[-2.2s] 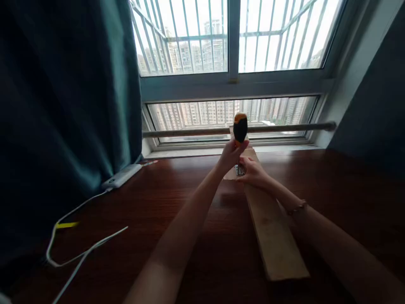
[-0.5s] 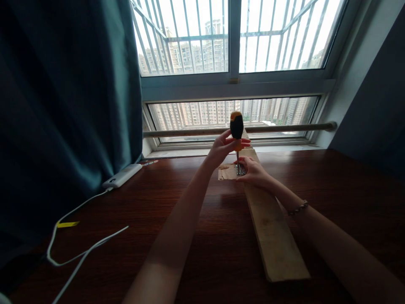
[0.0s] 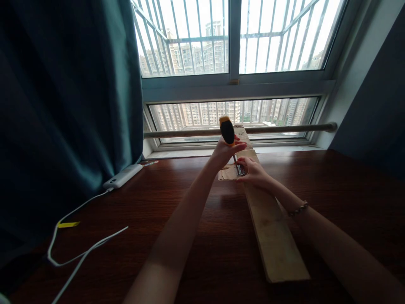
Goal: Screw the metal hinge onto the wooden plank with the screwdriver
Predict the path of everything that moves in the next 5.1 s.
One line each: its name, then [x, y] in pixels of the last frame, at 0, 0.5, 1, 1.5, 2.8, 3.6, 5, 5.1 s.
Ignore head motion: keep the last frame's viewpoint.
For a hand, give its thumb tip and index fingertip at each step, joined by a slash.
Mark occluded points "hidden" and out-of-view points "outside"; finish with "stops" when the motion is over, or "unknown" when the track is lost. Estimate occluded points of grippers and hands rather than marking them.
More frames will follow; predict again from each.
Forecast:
black and yellow screwdriver: [230, 139] [229, 136] [236, 136] [227, 125] [229, 133] [225, 134] [235, 138] [235, 138]
left hand: [246, 146]/[238, 139] [239, 137]/[237, 135] [243, 142]/[241, 133] [231, 127]/[227, 114] [236, 135]/[230, 124] [237, 138]/[228, 133] [248, 144]/[238, 137] [248, 143]/[238, 137]
right hand: [237, 181]/[237, 161] [236, 180]/[237, 162] [236, 180]/[237, 162] [236, 180]/[237, 162] [236, 181]/[237, 162] [236, 183]/[235, 158] [259, 162]/[245, 168] [259, 162]/[245, 168]

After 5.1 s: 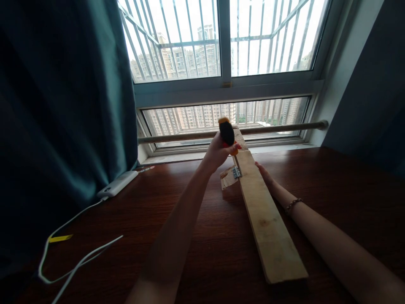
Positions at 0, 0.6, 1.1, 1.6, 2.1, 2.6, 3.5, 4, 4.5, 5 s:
black and yellow screwdriver: [229, 140] [227, 140] [224, 141] [230, 142] [231, 140] [221, 136] [227, 140] [231, 140] [229, 141] [204, 133]
left hand: [241, 145]/[232, 139] [239, 145]/[230, 138] [240, 137]/[231, 141] [243, 144]/[234, 141] [245, 143]/[236, 139] [231, 133]/[226, 133] [242, 141]/[232, 138] [242, 145]/[230, 137] [239, 141]/[233, 139] [218, 128]/[215, 133]

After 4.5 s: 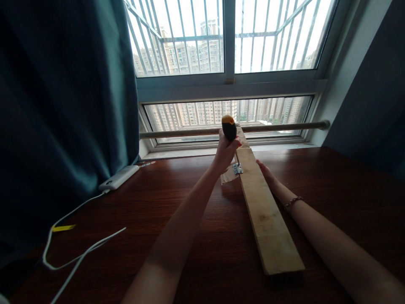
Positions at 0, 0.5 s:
black and yellow screwdriver: [231, 137] [208, 128]
left hand: [241, 137]/[235, 135] [222, 123]/[218, 128]

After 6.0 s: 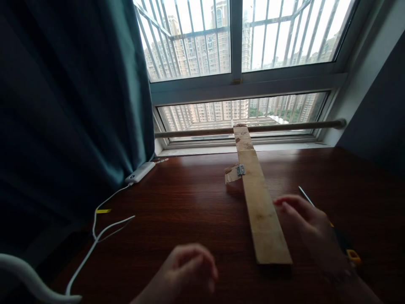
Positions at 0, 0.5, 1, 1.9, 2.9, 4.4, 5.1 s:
small wooden block with metal hinge: [233, 175] [232, 176] [231, 174] [230, 167] [250, 162] stops
left hand: [203, 284]/[214, 269] [219, 171]/[225, 172] [220, 169]/[227, 170] [235, 177]/[230, 172] [245, 181]/[245, 171] [244, 180]/[234, 167] [245, 179]/[246, 176]
right hand: [284, 208]/[275, 205] [265, 188]/[261, 190] [265, 187]/[260, 189] [242, 184]/[236, 175] [250, 177]/[259, 162] [260, 177]/[261, 167] [259, 177]/[262, 169]

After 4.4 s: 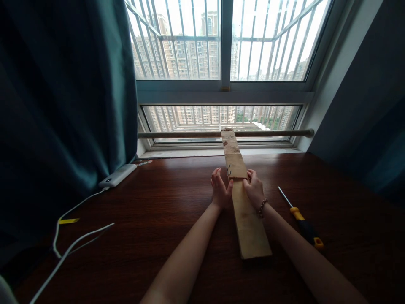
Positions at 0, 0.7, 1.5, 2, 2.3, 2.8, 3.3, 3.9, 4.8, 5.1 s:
long wooden plank: [242, 193] [241, 194] [241, 192] [246, 191] [268, 184] [306, 184] stops
small wooden block with metal hinge: [237, 166] [236, 167] [237, 166] [240, 165] [257, 156] [295, 160] stops
left hand: [231, 181]/[221, 169] [232, 181]/[232, 178] [232, 183]/[232, 176] [234, 183]/[232, 173] [256, 176]/[250, 164] [299, 177]/[295, 166] [304, 177]/[301, 168] [227, 210]/[229, 207] [213, 210]/[217, 196] [217, 216]/[221, 200]
right hand: [245, 179]/[247, 170] [244, 178]/[247, 171] [258, 211]/[254, 208] [263, 220]/[254, 210] [297, 213]/[283, 200] [335, 205]/[323, 199] [332, 205]/[322, 200] [321, 221]/[317, 208] [209, 219]/[210, 198] [205, 229]/[203, 204]

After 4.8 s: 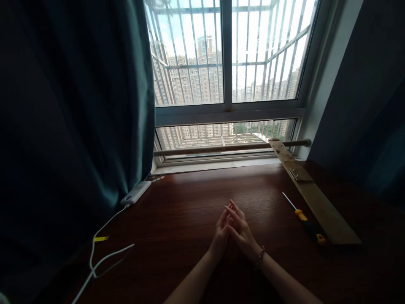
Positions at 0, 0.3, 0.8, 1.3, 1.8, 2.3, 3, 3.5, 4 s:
left hand: [231, 220]/[232, 207] [235, 225]/[236, 211] [239, 227]/[244, 226] [236, 225]/[242, 226] [238, 223]/[244, 224] [239, 222]/[245, 225] [239, 222]/[244, 225] [239, 222]/[244, 225] [244, 213]/[249, 217]
right hand: [228, 228]/[227, 209] [226, 237]/[222, 215] [223, 240]/[218, 220] [223, 237]/[218, 221] [225, 234]/[219, 222] [226, 233]/[219, 222] [225, 232]/[219, 222] [225, 231]/[220, 222] [235, 218]/[227, 219]

